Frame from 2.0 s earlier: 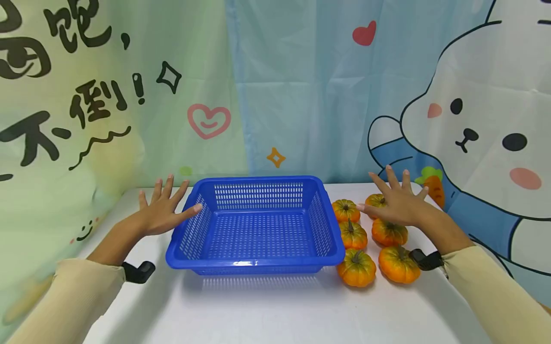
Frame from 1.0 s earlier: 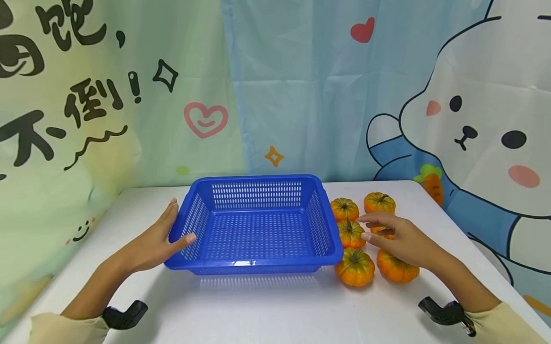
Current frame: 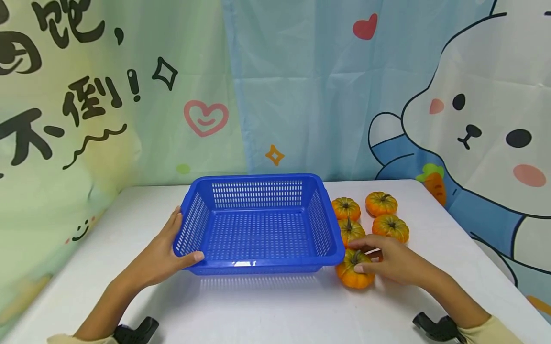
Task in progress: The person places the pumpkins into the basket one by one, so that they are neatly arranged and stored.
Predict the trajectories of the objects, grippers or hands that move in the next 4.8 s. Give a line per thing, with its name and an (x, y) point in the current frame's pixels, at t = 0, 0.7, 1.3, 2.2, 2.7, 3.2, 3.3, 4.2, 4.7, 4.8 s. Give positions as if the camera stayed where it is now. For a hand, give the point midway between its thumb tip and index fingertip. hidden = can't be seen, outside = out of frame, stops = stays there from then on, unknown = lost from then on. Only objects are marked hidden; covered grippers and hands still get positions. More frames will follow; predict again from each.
small orange pumpkin: (355, 269) (351, 273) (350, 273) (363, 246) (363, 230) (334, 211) (327, 207) (287, 195) (265, 199) (261, 199)
right hand: (355, 253) (350, 256) (350, 255) (367, 231) (368, 214) (339, 196) (331, 193) (290, 183) (270, 188) (266, 188)

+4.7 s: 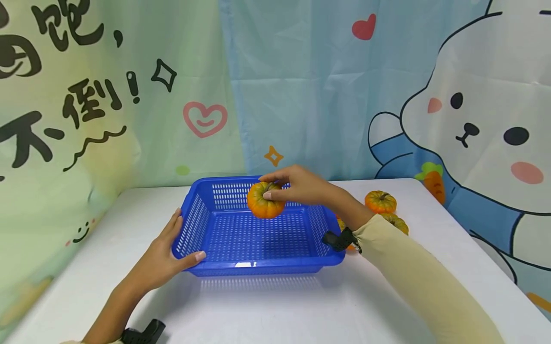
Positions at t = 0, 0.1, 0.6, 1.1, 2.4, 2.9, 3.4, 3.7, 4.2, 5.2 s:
small orange pumpkin: (266, 200) (262, 199) (239, 210) (222, 230) (204, 247) (207, 249) (213, 250) stops
right hand: (270, 188) (266, 188) (242, 200) (225, 220) (209, 237) (215, 243) (219, 240) (219, 236) (224, 228) (269, 217)

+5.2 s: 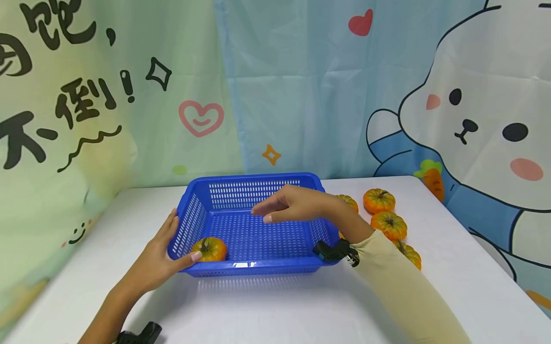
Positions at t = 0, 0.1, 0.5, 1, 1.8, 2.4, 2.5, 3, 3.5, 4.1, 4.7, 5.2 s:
small orange pumpkin: (406, 257) (406, 257) (406, 257) (406, 257) (406, 257) (406, 257) (406, 257) (406, 257) (397, 263) (393, 262) (383, 254) (371, 245)
right hand: (265, 217) (270, 216) (291, 215) (320, 216) (367, 232) (408, 234) (413, 233) (406, 240) (394, 244) (392, 246) (382, 238) (371, 228)

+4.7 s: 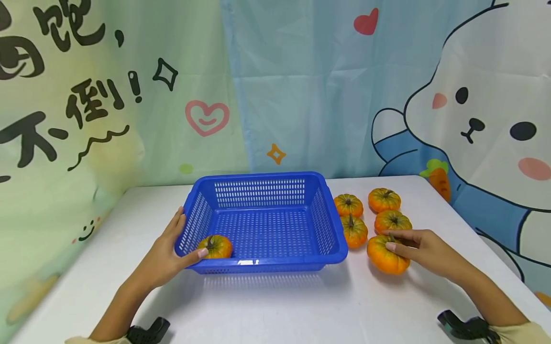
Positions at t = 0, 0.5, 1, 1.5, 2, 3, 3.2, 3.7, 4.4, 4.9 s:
small orange pumpkin: (388, 254) (376, 244) (369, 231) (354, 221) (335, 212) (303, 193) (296, 193) (280, 197) (260, 214) (256, 227)
right hand: (387, 238) (376, 228) (371, 215) (356, 206) (338, 197) (305, 180) (299, 181) (283, 187) (263, 204) (258, 220)

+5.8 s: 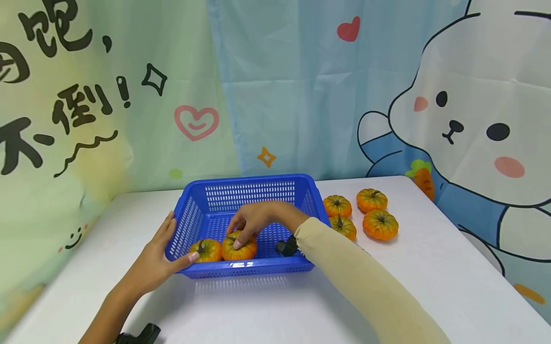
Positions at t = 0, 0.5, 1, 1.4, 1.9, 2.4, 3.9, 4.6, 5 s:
right hand: (239, 240) (243, 244) (244, 242) (247, 234) (255, 220) (271, 214) (324, 196) (350, 201) (356, 204)

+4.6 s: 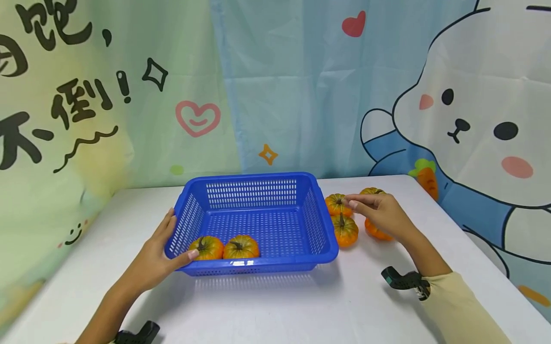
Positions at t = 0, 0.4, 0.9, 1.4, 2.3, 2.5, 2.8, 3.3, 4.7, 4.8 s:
small orange pumpkin: (343, 231) (343, 231) (343, 231) (343, 232) (342, 238) (342, 239) (340, 231) (341, 222) (331, 195) (327, 194)
right hand: (353, 200) (358, 204) (352, 212) (346, 215) (340, 222) (340, 223) (342, 217) (349, 209) (338, 182) (334, 181)

